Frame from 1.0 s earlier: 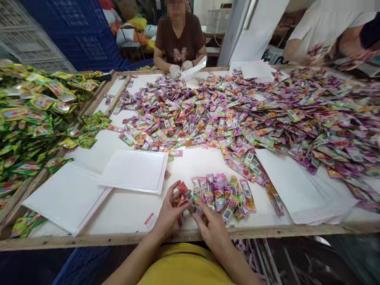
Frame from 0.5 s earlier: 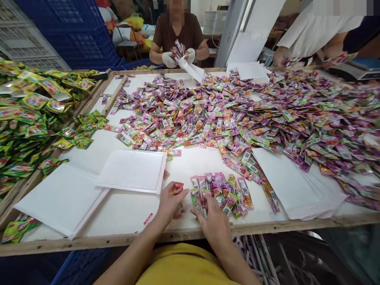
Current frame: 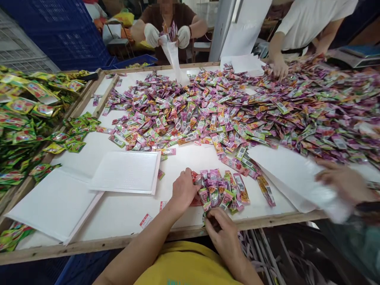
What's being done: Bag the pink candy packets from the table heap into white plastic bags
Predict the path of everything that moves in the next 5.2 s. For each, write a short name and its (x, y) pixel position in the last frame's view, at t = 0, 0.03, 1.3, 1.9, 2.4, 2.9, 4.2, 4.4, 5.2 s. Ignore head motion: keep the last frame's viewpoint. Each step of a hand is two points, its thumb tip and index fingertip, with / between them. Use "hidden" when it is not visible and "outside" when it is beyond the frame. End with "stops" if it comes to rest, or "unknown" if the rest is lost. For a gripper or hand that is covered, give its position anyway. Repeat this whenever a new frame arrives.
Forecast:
bunch of pink, green and orange candy packets: (194, 188) (194, 187) (173, 211) (174, 211) (173, 213) (182, 213) (171, 204) (171, 204) (169, 206)
left hand: (199, 184)/(192, 177) (197, 184)/(192, 176) (182, 204)/(178, 197) (181, 205)/(178, 197) (180, 206)/(178, 198) (192, 221)/(189, 199) (181, 197)/(178, 190) (181, 197)/(178, 191) (177, 198)/(176, 192)
right hand: (208, 218)/(208, 221) (208, 218)/(208, 221) (232, 199)/(239, 194) (231, 192)/(234, 200) (203, 207)/(208, 215) (190, 216)/(186, 214) (219, 210)/(217, 202) (221, 207)/(221, 212) (208, 207)/(208, 207)

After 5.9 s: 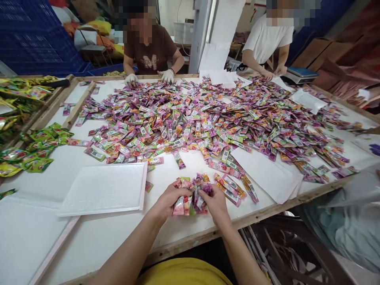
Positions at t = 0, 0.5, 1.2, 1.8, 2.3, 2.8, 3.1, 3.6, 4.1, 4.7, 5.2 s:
white plastic bag: (106, 188) (106, 188) (106, 188) (106, 188) (106, 188) (106, 188) (106, 188) (106, 188) (106, 188) (149, 183) (163, 177)
bunch of pink, green and orange candy packets: (189, 198) (176, 211) (163, 207) (174, 207) (177, 206) (185, 206) (194, 199) (188, 200) (177, 191) (228, 182) (194, 193)
left hand: (193, 193)/(192, 185) (187, 216)/(181, 188) (174, 204)/(171, 191) (185, 200)/(180, 196) (186, 203)/(180, 199) (193, 202)/(187, 196) (200, 202)/(197, 195) (193, 206)/(191, 186) (151, 181)/(165, 176) (171, 192)/(173, 189) (186, 178)/(188, 181)
right hand: (199, 188)/(201, 187) (184, 204)/(183, 197) (174, 209)/(169, 203) (213, 209)/(206, 203) (232, 198)/(231, 190) (219, 200)/(221, 192) (204, 195)/(201, 196) (177, 218)/(183, 193) (168, 203)/(171, 190) (213, 192)/(217, 175) (206, 199)/(199, 184)

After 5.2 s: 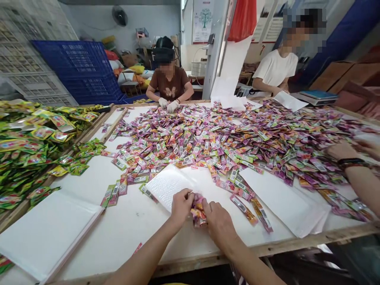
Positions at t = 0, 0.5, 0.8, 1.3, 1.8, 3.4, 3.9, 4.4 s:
white plastic bag: (171, 188) (175, 181) (194, 172) (200, 175) (183, 164) (194, 197) stops
bunch of pink, green and orange candy packets: (199, 210) (197, 205) (200, 207) (201, 210) (189, 199) hidden hidden hidden
left hand: (191, 193)/(194, 197) (191, 201)/(197, 200) (193, 196)/(195, 192) (190, 205)/(192, 212) (188, 197)/(188, 191) (189, 230)/(186, 240) (197, 215)/(203, 213) (194, 237)/(199, 227)
right hand: (211, 218)/(204, 201) (203, 213)/(201, 203) (199, 208)/(201, 209) (195, 201)/(197, 198) (185, 201)/(190, 185) (193, 220)/(191, 218) (217, 223)/(211, 223) (268, 272)/(263, 277)

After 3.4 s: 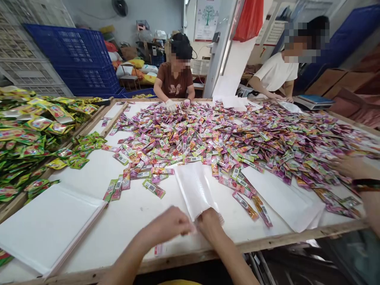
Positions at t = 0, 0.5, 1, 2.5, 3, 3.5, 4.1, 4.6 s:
white plastic bag: (197, 192) (194, 196) (196, 194) (335, 110) (340, 120) (340, 120) (340, 120) hidden
bunch of purple and green candy packets: hidden hidden hidden hidden hidden (200, 149) (213, 164) (195, 181)
left hand: (198, 222)/(194, 231) (202, 209)/(207, 207) (200, 229)/(204, 220) unknown
right hand: (198, 213)/(195, 212) (221, 216)/(215, 216) (271, 259)/(266, 264) (333, 114)/(315, 122) unknown

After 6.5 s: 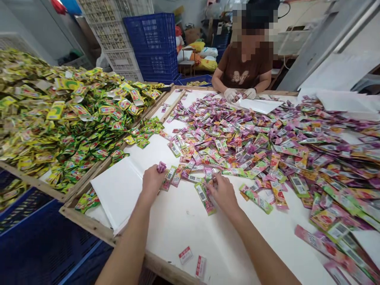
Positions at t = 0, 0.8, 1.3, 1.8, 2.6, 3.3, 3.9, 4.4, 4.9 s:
bunch of purple and green candy packets: (161, 172) (173, 205) (230, 230) (241, 247) (207, 198) (201, 193) stops
small bunch of red-pink candy packets: hidden hidden hidden hidden hidden (243, 151) (264, 139) (245, 147) (238, 150)
left hand: (169, 174)/(166, 175) (177, 211)/(173, 208) (246, 248)/(240, 226) (256, 269)/(256, 239) (219, 194)/(210, 190) (208, 186)/(205, 187) (208, 189)/(205, 188) (206, 187)/(204, 187) (203, 185)/(202, 186)
right hand: (211, 185)/(212, 177) (237, 213)/(233, 208) (242, 239)/(241, 235) (243, 256)/(235, 235) (255, 172)/(244, 167) (239, 154)/(242, 152) (256, 142)/(256, 145) (231, 149)/(237, 147) (237, 159)/(233, 148)

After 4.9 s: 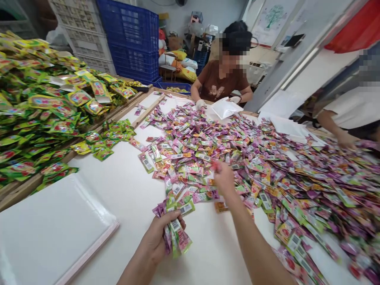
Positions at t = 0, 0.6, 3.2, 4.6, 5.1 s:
bunch of purple and green candy packets: (173, 224) (175, 225) hidden (178, 214) (177, 229)
small bunch of red-pink candy packets: (216, 166) (219, 214) (275, 174) (206, 186) (258, 194)
right hand: (215, 175)/(211, 164) (231, 222)/(215, 199) (271, 176)/(273, 172) (215, 184)/(201, 180) (254, 195)/(248, 189)

